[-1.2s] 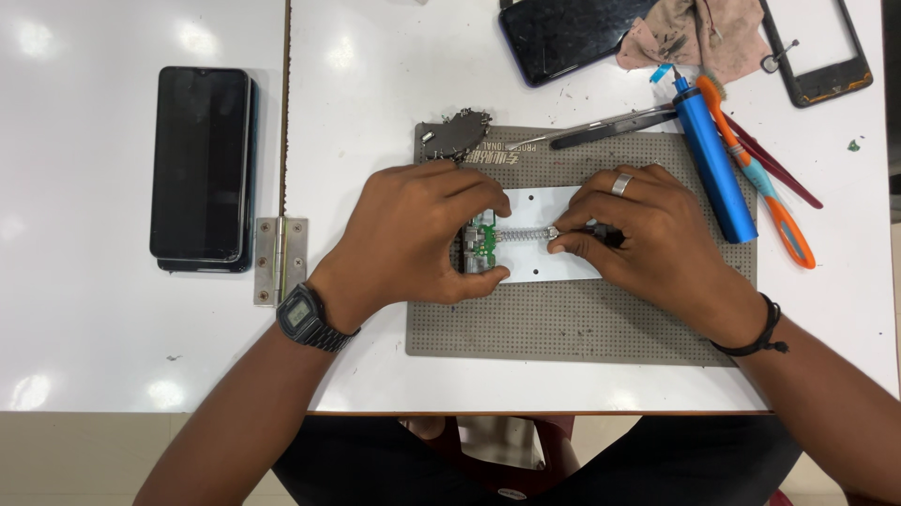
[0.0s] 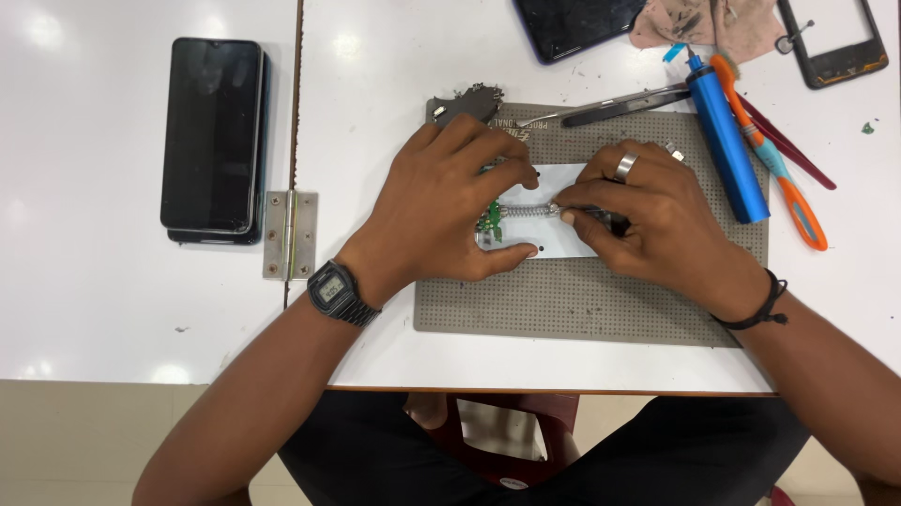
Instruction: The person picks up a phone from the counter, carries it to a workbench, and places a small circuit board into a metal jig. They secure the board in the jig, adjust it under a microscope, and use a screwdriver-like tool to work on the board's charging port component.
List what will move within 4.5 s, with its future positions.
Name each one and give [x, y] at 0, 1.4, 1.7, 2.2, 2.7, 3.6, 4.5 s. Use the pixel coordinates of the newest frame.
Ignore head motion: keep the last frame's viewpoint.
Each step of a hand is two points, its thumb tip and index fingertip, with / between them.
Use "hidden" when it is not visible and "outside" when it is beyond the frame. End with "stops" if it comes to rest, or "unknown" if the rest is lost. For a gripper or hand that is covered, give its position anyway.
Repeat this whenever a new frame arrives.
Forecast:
left hand: [526, 248]/[521, 186] [552, 209]/[545, 201] [562, 223]/[542, 198] [549, 222]/[536, 200] [552, 217]/[537, 204] [546, 222]/[538, 207] [560, 241]/[553, 151]

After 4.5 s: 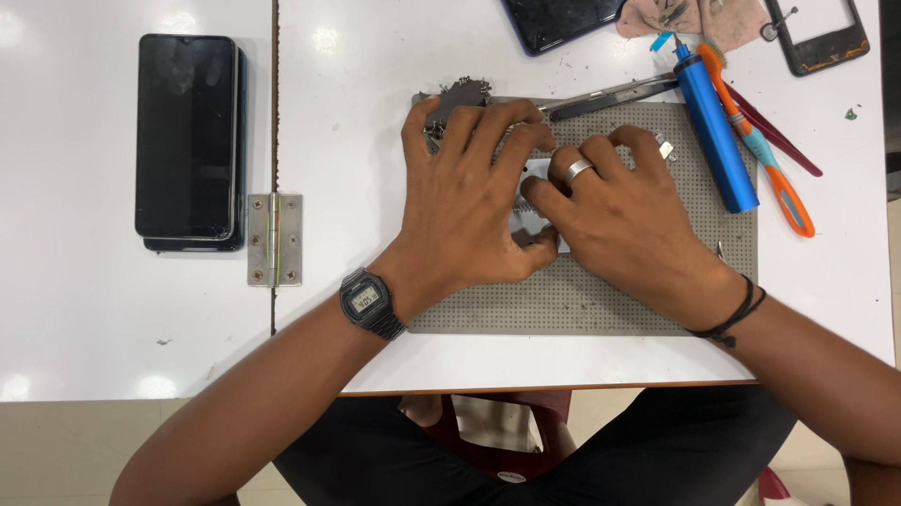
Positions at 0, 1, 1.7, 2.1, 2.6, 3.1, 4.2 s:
left hand: [550, 237]/[541, 147] [539, 240]/[535, 152] [530, 257]/[545, 139] [529, 257]/[541, 144] [531, 259]/[538, 118] [533, 261]/[541, 117] [522, 266]/[533, 131]
right hand: [552, 215]/[547, 188] [543, 212]/[548, 198] [544, 199]/[557, 196] [544, 193]/[559, 185] [561, 184]/[561, 181] [561, 194]/[573, 185] [573, 117]/[593, 132]

